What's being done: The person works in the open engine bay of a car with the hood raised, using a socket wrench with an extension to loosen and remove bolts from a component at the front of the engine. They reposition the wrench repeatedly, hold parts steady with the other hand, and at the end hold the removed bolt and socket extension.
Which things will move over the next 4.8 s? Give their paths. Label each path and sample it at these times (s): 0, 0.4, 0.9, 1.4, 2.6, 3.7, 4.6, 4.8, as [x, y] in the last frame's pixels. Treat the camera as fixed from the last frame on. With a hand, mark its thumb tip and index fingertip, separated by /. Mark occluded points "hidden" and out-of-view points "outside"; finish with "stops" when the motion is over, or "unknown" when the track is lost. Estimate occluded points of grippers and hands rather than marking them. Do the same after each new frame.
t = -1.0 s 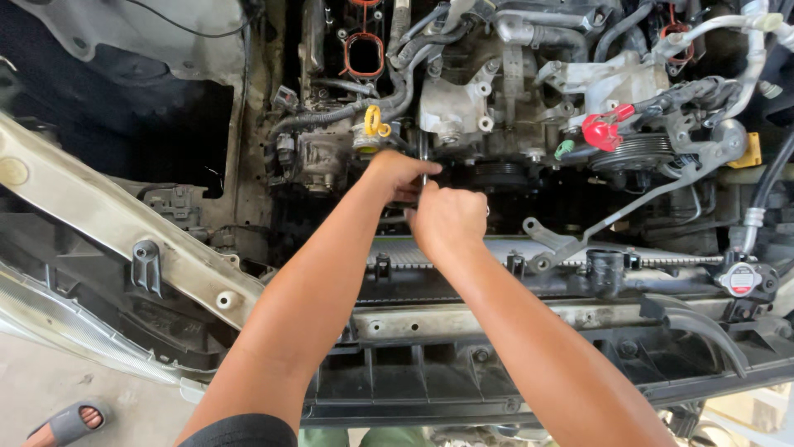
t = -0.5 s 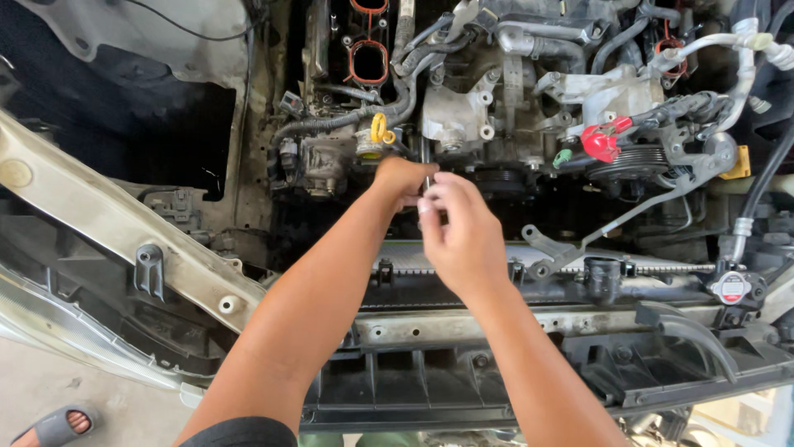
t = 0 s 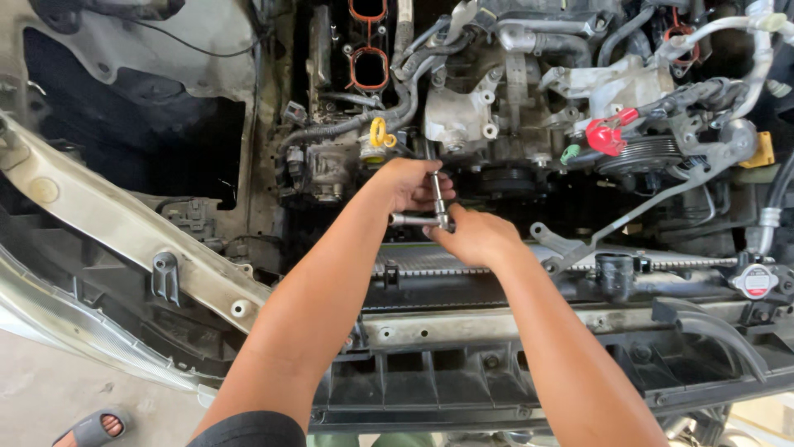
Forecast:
chrome T-handle socket wrench with extension: [438, 206] [432, 212] [434, 207] [435, 209] [434, 231] [124, 256] [128, 238] [125, 240]
left hand: [445, 161]/[450, 176] [448, 188]/[428, 198] [448, 183]/[448, 191] [449, 180]/[454, 192] [448, 220]/[440, 223] [164, 248]/[123, 259] [159, 224]/[139, 240] [152, 223]/[139, 236]
right hand: [429, 233]/[454, 222] [421, 238]/[446, 218] [450, 202]/[453, 206] [427, 240]/[448, 227] [457, 270]/[456, 260] [392, 222]/[402, 230] [430, 133]/[421, 136] [430, 135]/[420, 136]

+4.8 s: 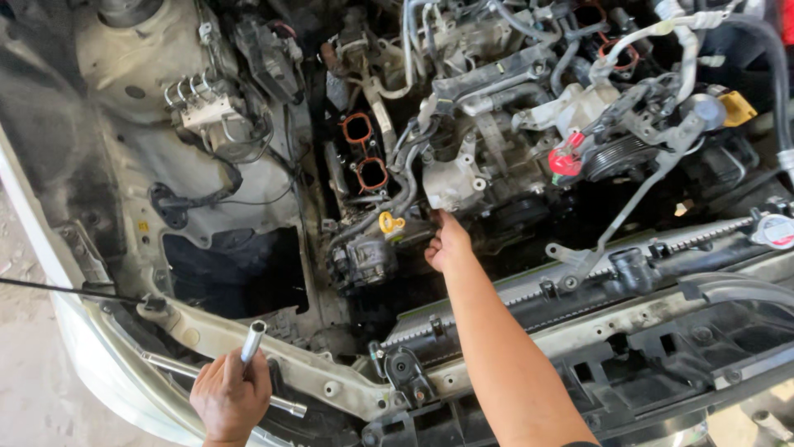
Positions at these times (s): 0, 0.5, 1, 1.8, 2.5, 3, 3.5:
chrome T-handle socket wrench with extension: [243, 365] [249, 356] [253, 351] [252, 351] [253, 355] stops

